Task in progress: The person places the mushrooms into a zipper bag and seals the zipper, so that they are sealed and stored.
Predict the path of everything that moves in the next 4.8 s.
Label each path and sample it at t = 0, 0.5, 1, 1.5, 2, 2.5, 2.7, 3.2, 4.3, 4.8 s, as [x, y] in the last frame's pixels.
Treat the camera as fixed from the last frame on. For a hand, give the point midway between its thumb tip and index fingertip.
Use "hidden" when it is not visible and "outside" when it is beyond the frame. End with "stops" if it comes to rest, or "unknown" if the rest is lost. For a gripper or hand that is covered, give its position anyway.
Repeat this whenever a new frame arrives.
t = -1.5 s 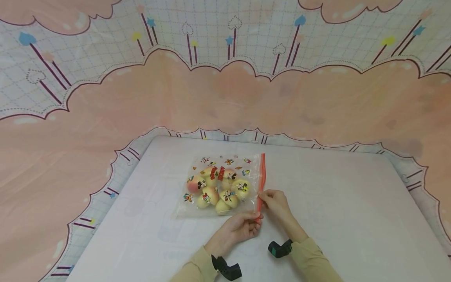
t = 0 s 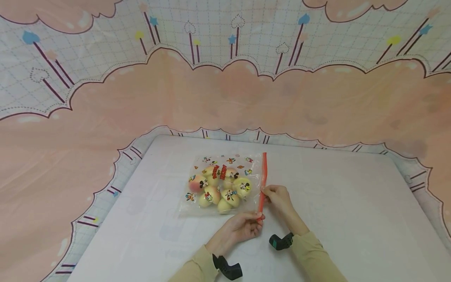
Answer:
right hand: [257, 191] [258, 189] [258, 186] [263, 180] [264, 178] [264, 176] [264, 175] [264, 173] [264, 169] [264, 168]

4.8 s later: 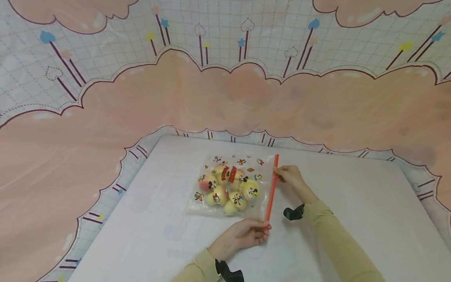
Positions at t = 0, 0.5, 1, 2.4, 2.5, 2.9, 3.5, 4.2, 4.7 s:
right hand: [269, 171] [269, 169] [270, 167] [270, 162] [270, 162] [271, 159] [272, 157] stops

